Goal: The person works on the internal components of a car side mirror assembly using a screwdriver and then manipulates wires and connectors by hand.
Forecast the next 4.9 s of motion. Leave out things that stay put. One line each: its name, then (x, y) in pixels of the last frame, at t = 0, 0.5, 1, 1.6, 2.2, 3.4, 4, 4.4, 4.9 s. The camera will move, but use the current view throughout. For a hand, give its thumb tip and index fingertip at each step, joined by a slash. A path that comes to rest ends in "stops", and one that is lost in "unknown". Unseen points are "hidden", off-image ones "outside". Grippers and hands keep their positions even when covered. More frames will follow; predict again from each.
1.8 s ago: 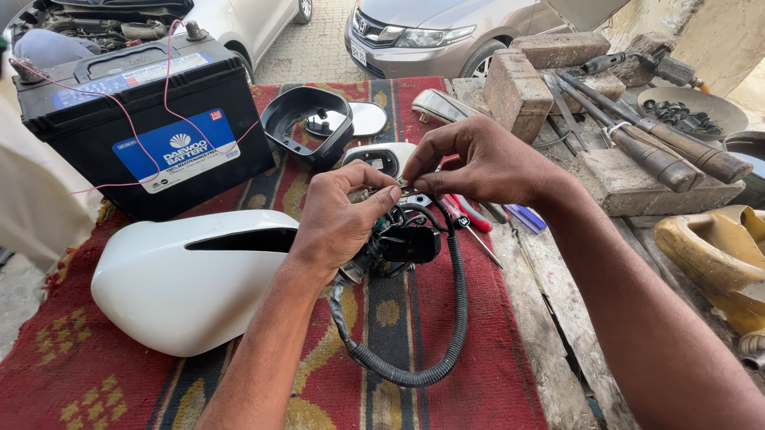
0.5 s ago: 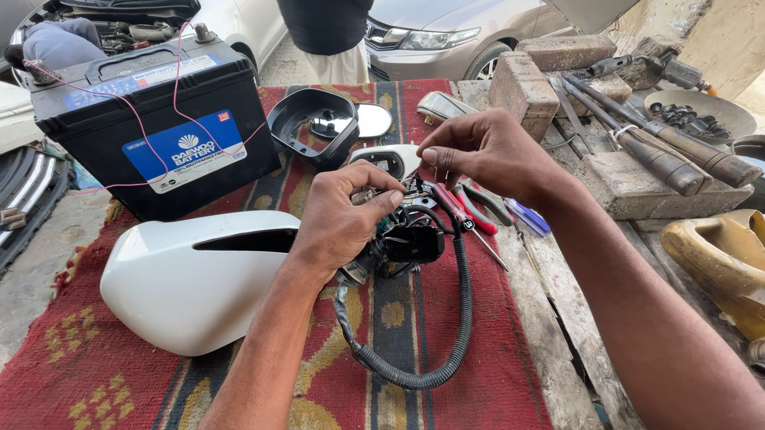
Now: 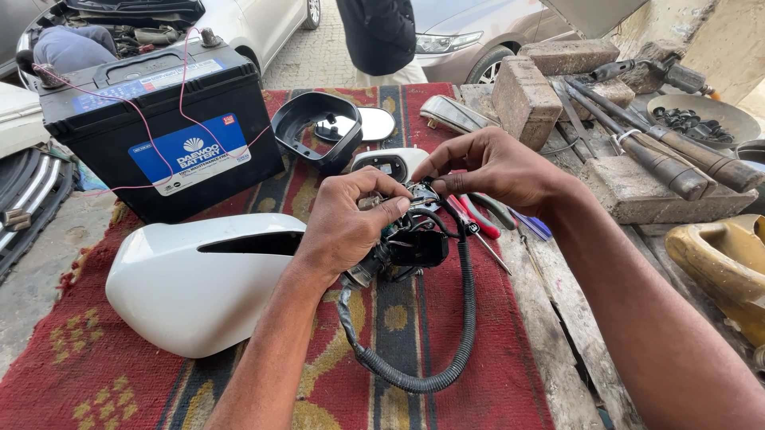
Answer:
left hand: (411, 197)/(413, 192) (400, 197)/(404, 199) (406, 200)/(410, 202) (409, 203)/(411, 205) (409, 206)/(409, 211) (397, 212)/(395, 221) (397, 213)/(393, 222) (396, 209)/(395, 215) (399, 206)/(406, 198)
right hand: (430, 193)/(418, 177) (425, 183)/(413, 179) (426, 172)/(422, 171) (427, 163)/(423, 158) (421, 163)/(421, 162) (494, 165)/(473, 166) (512, 150)/(499, 163) (504, 159)/(493, 161) (447, 145)/(442, 143)

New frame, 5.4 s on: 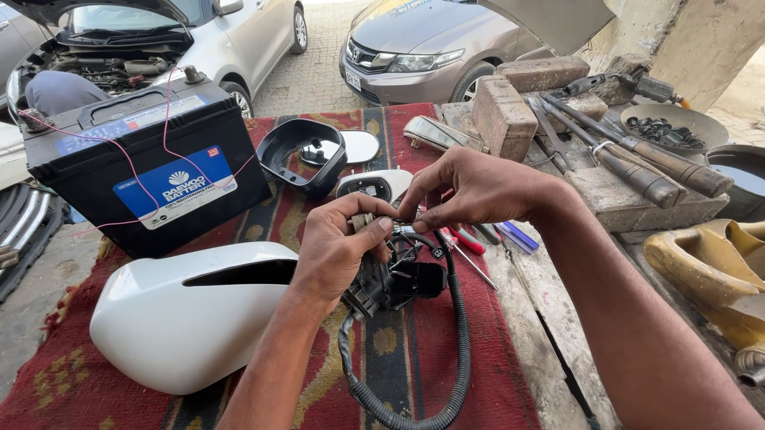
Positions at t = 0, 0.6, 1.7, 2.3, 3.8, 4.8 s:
right hand: (414, 232)/(401, 222) (412, 226)/(404, 217) (408, 221)/(408, 208) (406, 200)/(404, 214) (402, 203)/(403, 210) (404, 202)/(409, 208)

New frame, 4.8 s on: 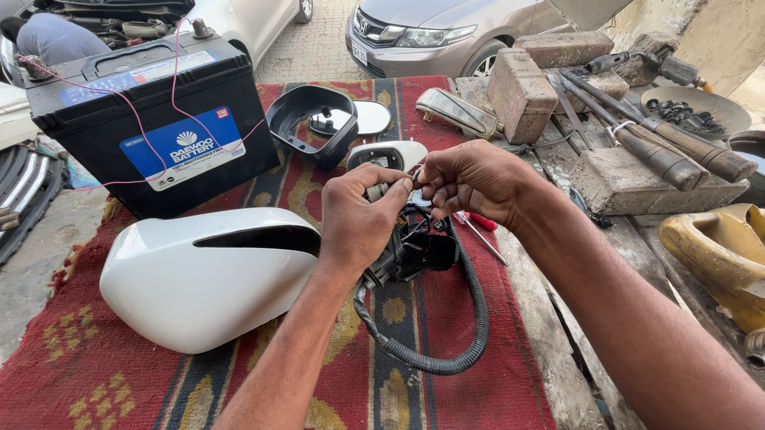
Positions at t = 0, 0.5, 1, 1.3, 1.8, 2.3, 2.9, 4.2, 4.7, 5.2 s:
left hand: (406, 181)/(411, 177) (407, 176)/(409, 176) (397, 173)/(406, 181) (394, 171)/(404, 177) (395, 168)/(404, 175) (409, 176)/(403, 174) (407, 187)/(403, 180) (411, 175)/(405, 179) (405, 180)/(399, 184) (412, 174)/(406, 183)
right hand: (417, 175)/(421, 182) (418, 170)/(426, 179) (414, 177)/(420, 180) (425, 158)/(422, 150) (416, 177)/(411, 170) (413, 175)/(406, 174) (411, 177)/(415, 188) (416, 178)/(423, 185) (420, 169)/(422, 179) (421, 176)/(420, 186)

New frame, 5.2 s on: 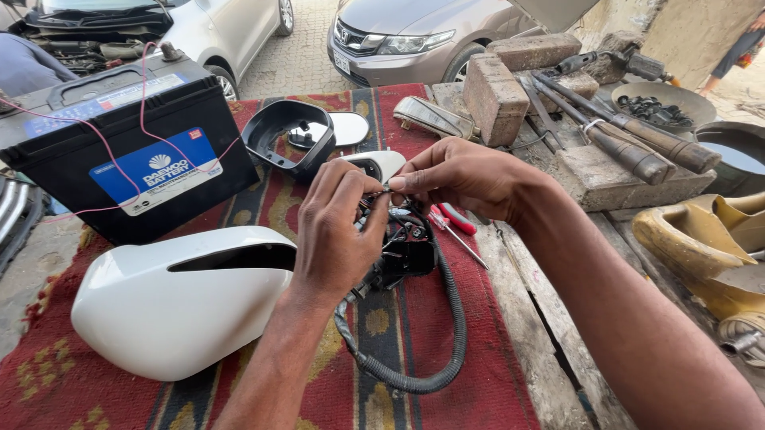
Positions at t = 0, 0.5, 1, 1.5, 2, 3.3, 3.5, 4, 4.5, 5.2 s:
left hand: (384, 189)/(377, 198) (381, 193)/(376, 198) (374, 187)/(378, 195) (371, 189)/(382, 201) (374, 189)/(378, 199) (372, 186)/(370, 193) (372, 185)/(371, 198) (372, 180)/(374, 195) (391, 200)/(389, 193) (385, 188)/(388, 186)
right hand: (392, 190)/(392, 200) (388, 196)/(392, 193) (383, 199)/(381, 190) (386, 183)/(382, 182) (380, 175)/(384, 177) (379, 196)/(379, 196) (378, 205)/(385, 199) (385, 193)/(376, 187) (394, 178)/(389, 181) (389, 173)/(392, 184)

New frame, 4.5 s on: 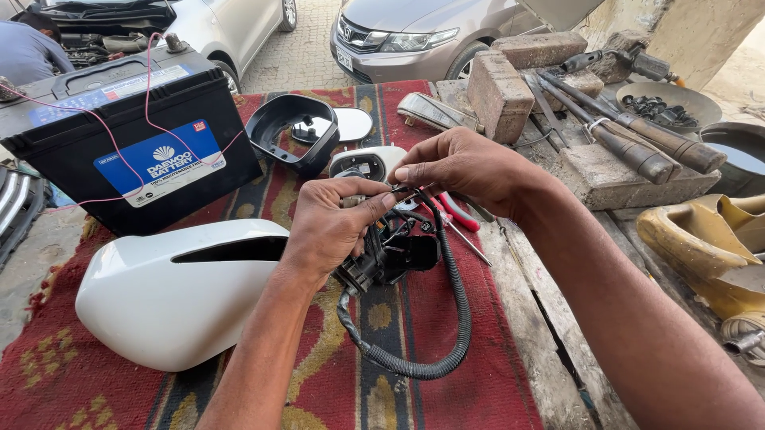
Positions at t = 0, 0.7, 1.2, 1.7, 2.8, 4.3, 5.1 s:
piece of black electrical tape: hidden hidden hidden hidden (390, 189) (394, 181) (402, 178)
left hand: (393, 198)/(391, 191) (388, 186)/(390, 185) (391, 190)/(393, 178) (387, 198)/(395, 195) (391, 194)/(386, 188) (390, 188)/(396, 202) (380, 181)/(385, 194)
right hand: (397, 176)/(392, 179) (392, 171)/(395, 182) (395, 184)/(391, 169) (387, 174)/(384, 152) (394, 204)/(390, 190) (393, 173)/(396, 145) (414, 200)/(401, 194)

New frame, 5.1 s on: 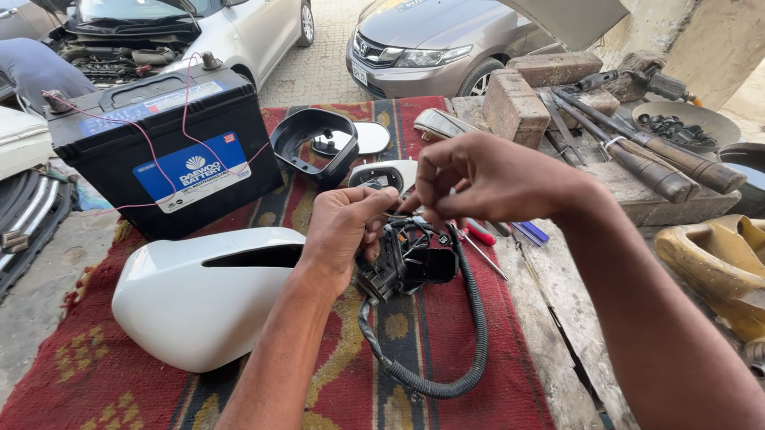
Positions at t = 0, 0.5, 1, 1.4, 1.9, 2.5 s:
piece of black electrical tape: (416, 192) (422, 190) (416, 193) (411, 196) (403, 208) (400, 207)
left hand: (395, 195)/(399, 207) (411, 207)/(413, 211) (400, 204)/(405, 206) (397, 202)/(403, 204) stops
right hand: (429, 214)/(416, 208) (428, 165)/(418, 158) (432, 149)/(429, 144) (403, 191)/(405, 196) (409, 213)/(412, 209) (397, 205)/(386, 202)

